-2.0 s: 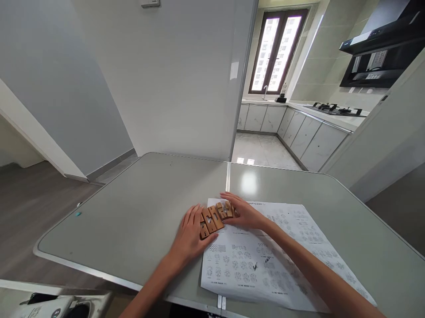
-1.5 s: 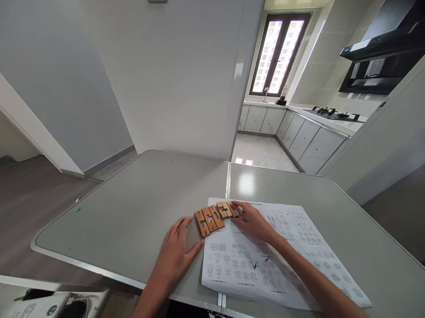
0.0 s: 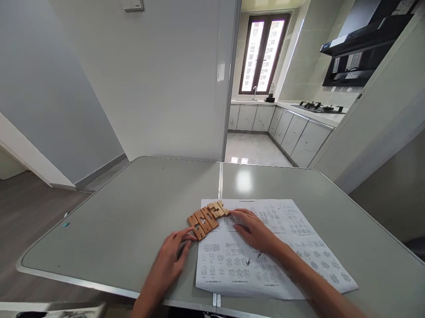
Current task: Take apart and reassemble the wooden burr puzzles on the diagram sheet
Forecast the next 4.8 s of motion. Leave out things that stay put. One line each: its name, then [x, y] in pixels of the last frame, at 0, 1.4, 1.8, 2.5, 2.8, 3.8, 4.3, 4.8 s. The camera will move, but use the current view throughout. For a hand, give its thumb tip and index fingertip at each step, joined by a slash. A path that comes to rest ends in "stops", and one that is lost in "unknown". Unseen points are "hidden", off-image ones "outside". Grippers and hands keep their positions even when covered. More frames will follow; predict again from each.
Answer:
right hand: [237, 226]/[228, 213] [230, 229]/[221, 210] [228, 230]/[220, 211] [232, 228]/[224, 208] [232, 227]/[225, 208] [228, 228]/[220, 209] [229, 230]/[220, 210] [233, 225]/[227, 206]

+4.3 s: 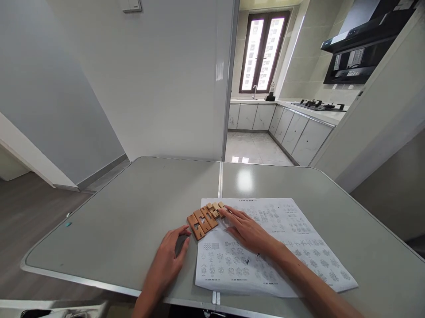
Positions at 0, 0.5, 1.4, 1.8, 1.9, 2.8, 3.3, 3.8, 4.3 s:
dark notched wooden slat: [195, 227] [195, 227] [195, 227] [199, 228] [200, 228] [203, 238] [206, 245] [243, 246] [248, 234]
dark notched wooden slat: [203, 222] [203, 222] [203, 222] [204, 224] [204, 223] [200, 235] [212, 243] [251, 241] [260, 231]
dark slotted wooden slat: [210, 217] [210, 217] [210, 217] [210, 219] [210, 219] [205, 230] [218, 240] [256, 239] [264, 231]
left hand: [187, 239]/[189, 229] [187, 239]/[189, 230] [197, 239]/[187, 217] [214, 233]/[201, 205] [216, 230]/[204, 205] [208, 240]/[202, 216] [215, 258]/[216, 225] [258, 259]/[256, 224] [266, 253]/[263, 214]
right hand: [229, 228]/[219, 209] [232, 224]/[226, 205] [234, 224]/[227, 205] [234, 224]/[227, 206] [234, 224]/[227, 206] [239, 215]/[235, 199] [256, 210]/[250, 204] [255, 210]/[250, 205] [261, 212]/[256, 209]

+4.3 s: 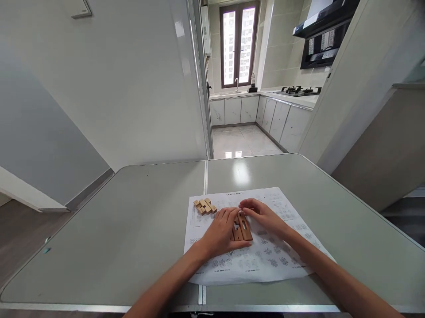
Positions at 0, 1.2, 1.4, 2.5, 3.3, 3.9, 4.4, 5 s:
dark notched wooden slat: [232, 232] [216, 225] [225, 216] [237, 202] stops
dark slotted wooden slat: [246, 227] [248, 216] [242, 207] [242, 192] [242, 194] [241, 194] [242, 194] [240, 198]
left hand: [250, 248]/[245, 211] [212, 232]/[209, 241] [224, 222]/[222, 234] [237, 204]/[240, 211] [237, 204]/[241, 212] stops
right hand: [243, 208]/[239, 205] [246, 209]/[244, 207] [250, 199]/[249, 202] [249, 198]/[243, 189] [249, 200]/[243, 191] [249, 201]/[243, 192] [247, 202]/[242, 193] [248, 205]/[242, 197]

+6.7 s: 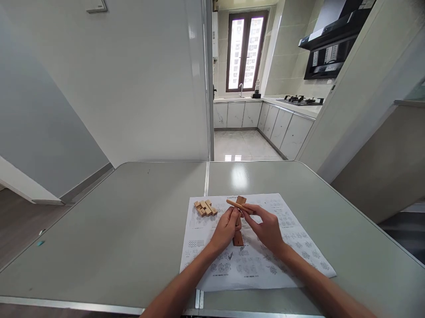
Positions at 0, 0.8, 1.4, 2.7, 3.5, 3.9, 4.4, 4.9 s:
dark notched wooden slat: [238, 207] [239, 205] [226, 200] [227, 201] [229, 203] [230, 204] [237, 209] [241, 202]
dark notched wooden slat: [238, 238] [238, 238] [236, 228] [247, 203] [240, 204] [241, 205] [238, 207] [241, 199]
dark slotted wooden slat: [239, 206] [239, 205] [226, 199] [228, 201] [228, 201] [229, 202] [237, 207] [242, 201]
left hand: [241, 208]/[240, 217] [238, 206]/[239, 216] [226, 200]/[231, 208] [227, 200]/[230, 211] [231, 203]/[233, 213] [231, 203]/[231, 214] [235, 210]/[237, 221] [237, 208]/[236, 216]
right hand: [244, 212]/[241, 207] [245, 212]/[245, 201] [237, 241]/[232, 210] [251, 205]/[245, 202] [248, 210]/[244, 205] [247, 209]/[244, 205] [246, 209]/[243, 207] [250, 205]/[248, 201]

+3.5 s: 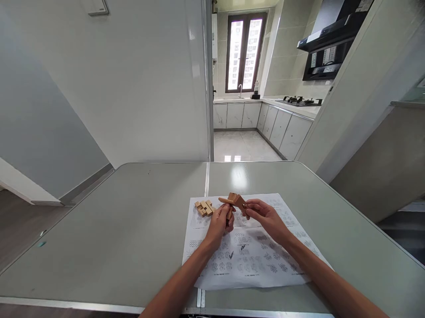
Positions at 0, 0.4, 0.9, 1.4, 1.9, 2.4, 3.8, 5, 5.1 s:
dark notched wooden slat: [230, 203] [231, 204] [238, 209] [241, 202] [243, 204] [242, 203] [270, 191] stops
dark notched wooden slat: [240, 204] [241, 205] [239, 207] [241, 199] [241, 200] [239, 201] [269, 191] stops
dark slotted wooden slat: [228, 201] [229, 202] [237, 207] [242, 201] [245, 202] [243, 203] [271, 191] stops
left hand: [231, 203]/[233, 213] [231, 203]/[231, 214] [236, 210]/[237, 221] [237, 208]/[236, 216] [240, 210]/[240, 218] [238, 208]/[237, 217] [231, 204]/[234, 213] [217, 214]/[209, 198] [217, 214]/[211, 199]
right hand: [248, 210]/[244, 205] [248, 209]/[244, 205] [247, 209]/[243, 207] [251, 204]/[248, 201] [251, 205]/[249, 205] [250, 207]/[248, 207] [267, 194]/[271, 195] [252, 201]/[252, 205] [249, 203]/[249, 208]

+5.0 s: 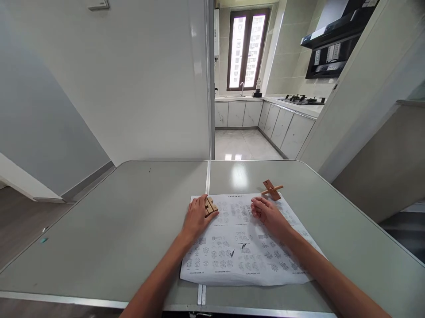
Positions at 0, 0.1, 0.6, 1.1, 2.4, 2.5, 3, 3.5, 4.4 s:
pale notched wooden block: [205, 210] [206, 211] [225, 226] [218, 217] [219, 211] [221, 212] [228, 219] [233, 224] [232, 223]
pale notched wooden block: [209, 208] [210, 208] [231, 223] [231, 227] [231, 227] [231, 227] [231, 227] [231, 227] hidden
pale notched wooden block: [213, 204] [214, 205] [237, 222] [238, 216] [236, 211] [235, 210] [236, 221] [234, 221] [231, 217]
left hand: [218, 212]/[210, 197] [218, 212]/[212, 197] [242, 237]/[238, 213] [224, 231]/[222, 208] [225, 222]/[221, 202] [227, 223]/[223, 203] [237, 236]/[234, 209] [238, 243]/[239, 214] [237, 239]/[234, 212]
right hand: [253, 200]/[253, 203] [250, 202]/[250, 206] [244, 211]/[243, 213] [240, 228]/[236, 207] [245, 213]/[234, 210] [245, 213]/[237, 215] [241, 222]/[239, 222] [240, 222]/[241, 224] [238, 221]/[234, 219]

